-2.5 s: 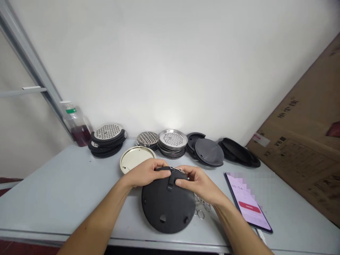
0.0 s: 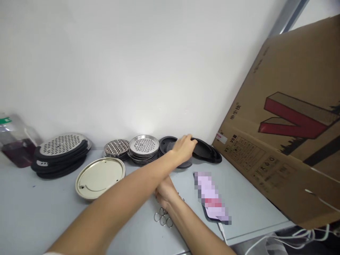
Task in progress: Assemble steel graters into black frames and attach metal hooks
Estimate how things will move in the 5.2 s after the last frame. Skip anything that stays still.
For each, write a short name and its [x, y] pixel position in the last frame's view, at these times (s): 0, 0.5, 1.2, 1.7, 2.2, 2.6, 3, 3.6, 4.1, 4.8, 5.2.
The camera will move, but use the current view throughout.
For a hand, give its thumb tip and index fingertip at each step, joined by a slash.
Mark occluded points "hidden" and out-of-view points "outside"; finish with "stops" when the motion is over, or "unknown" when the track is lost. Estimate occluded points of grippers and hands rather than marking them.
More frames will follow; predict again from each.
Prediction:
metal hook with ring: hidden [139, 166] [141, 176] [135, 181] [134, 177] [135, 180] [133, 179] [141, 172] [159, 162] hidden hidden
left hand: [193, 147]/[196, 145] [139, 173]/[136, 164] [137, 179]/[143, 174] [136, 179]/[142, 175] [132, 176]/[135, 175] [133, 181]/[135, 181] [132, 178]/[133, 180] [143, 184]/[144, 185] [145, 191]/[148, 191] [79, 148]/[70, 139] [53, 150]/[44, 152]

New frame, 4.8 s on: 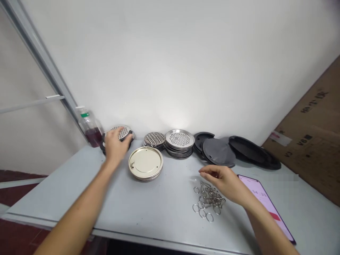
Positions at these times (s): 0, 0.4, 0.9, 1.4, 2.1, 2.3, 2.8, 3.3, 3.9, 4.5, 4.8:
black round plastic frame: [123, 141] [117, 141] [113, 151] [177, 214] [166, 212] stops
perforated steel lid: [120, 132] [118, 133] [121, 139] [186, 186] [221, 162] [210, 152] [215, 165] [198, 164] [201, 154] [181, 136] [181, 136]
gold tin tray with red underside: hidden hidden hidden hidden [206, 162] [197, 154] [195, 164] [177, 153] [134, 139] [148, 145] [166, 154]
toothed steel grater disc: hidden hidden hidden hidden hidden hidden hidden hidden [134, 139] [148, 145] [166, 154]
left hand: [131, 136]/[125, 129] [113, 136]/[108, 137] [109, 132]/[103, 126] [160, 182]/[159, 176] [164, 191]/[161, 166] [209, 181]/[198, 139] [202, 182]/[200, 153] [171, 150]/[176, 142] [128, 136]/[127, 131] [143, 139]/[141, 133] [159, 144]/[156, 134]
right hand: [203, 173]/[200, 176] [196, 169]/[194, 175] [197, 162]/[194, 157] [200, 170]/[197, 170] [199, 154]/[195, 155] [197, 147]/[190, 145] [214, 147]/[191, 147] [210, 148]/[191, 147] [222, 142]/[201, 142] [182, 143]/[179, 145] [185, 149]/[177, 154]

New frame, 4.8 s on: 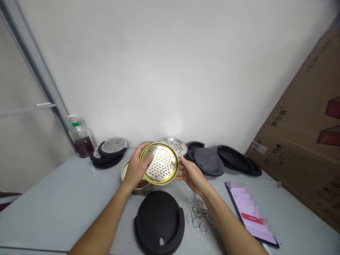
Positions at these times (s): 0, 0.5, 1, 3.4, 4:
gold tin tray with red underside: [159, 164] [170, 169] [170, 169] [173, 189] [167, 179]
toothed steel grater disc: [160, 164] [170, 168] [170, 168] [172, 188] [167, 178]
left hand: [153, 154]/[150, 144] [154, 157]/[158, 153] [156, 158]/[159, 154] [181, 155]/[188, 155] [160, 157]/[163, 155]
right hand: [177, 158]/[170, 163] [186, 158]/[178, 160] [186, 158]/[178, 159] unknown

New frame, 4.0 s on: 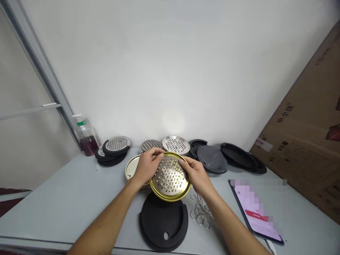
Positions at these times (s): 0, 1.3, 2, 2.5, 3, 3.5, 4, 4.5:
black round plastic frame: [164, 222] [164, 222] [164, 222] [164, 222] [164, 222] [164, 222] [167, 216] [171, 158]
gold tin tray with red underside: [170, 176] [176, 176] [176, 181] [196, 157] [168, 179] [143, 169] stops
toothed steel grater disc: [170, 176] [176, 175] [174, 177] [144, 154] [151, 145] stops
left hand: [163, 155]/[166, 153] [167, 160]/[168, 157] [167, 162]/[169, 163] [135, 145]/[137, 146] [142, 139]/[143, 141] [139, 168]/[140, 154] [174, 223]/[179, 182] [169, 152]/[177, 138]
right hand: [179, 159]/[174, 156] [184, 157]/[178, 154] [183, 158]/[177, 161] [210, 147]/[204, 148] [180, 162]/[174, 160] [166, 174]/[165, 169] [172, 193]/[168, 183] [182, 163]/[175, 156]

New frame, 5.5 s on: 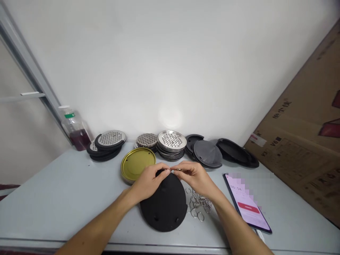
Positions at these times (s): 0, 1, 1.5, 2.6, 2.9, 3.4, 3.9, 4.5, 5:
black round plastic frame: [164, 203] [169, 210] [171, 208] [173, 211] stops
metal hook with ring: [173, 170] [175, 177] [173, 174] [184, 163] [172, 160] [172, 167] [173, 165] [170, 168] [172, 166]
left hand: [170, 169]/[174, 170] [175, 184]/[176, 176] [176, 186]/[174, 174] [174, 188]/[170, 184] [171, 164]/[173, 153] [171, 166]/[173, 164] [171, 165]/[171, 163] [169, 167]/[170, 165] [170, 169]/[172, 164]
right hand: [175, 170]/[170, 169] [180, 180]/[176, 181] [179, 178]/[174, 177] [185, 164]/[184, 165] [176, 158]/[174, 160] [175, 166]/[170, 159] [177, 166]/[175, 164] [173, 168]/[167, 163] [177, 170]/[169, 163]

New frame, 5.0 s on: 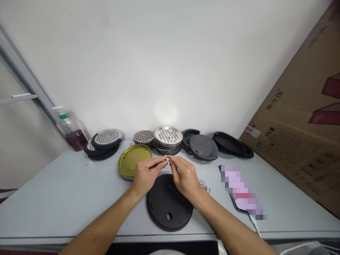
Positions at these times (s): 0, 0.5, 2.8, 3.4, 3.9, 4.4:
metal hook with ring: [168, 160] [188, 155] hidden hidden hidden hidden
black round plastic frame: [106, 145] [106, 145] [101, 145] [151, 229] [166, 215] [166, 215]
perforated steel lid: [108, 136] [108, 136] [106, 134] [162, 195] [184, 166] [179, 176]
left hand: [166, 163]/[168, 159] [164, 161]/[166, 159] [99, 132]/[97, 132] [141, 188]/[142, 192] [145, 196]/[140, 180] [175, 191]/[168, 161]
right hand: [172, 164]/[165, 157] [190, 158]/[186, 158] [227, 141]/[225, 146] [170, 183]/[167, 179] [190, 155]/[189, 150] unknown

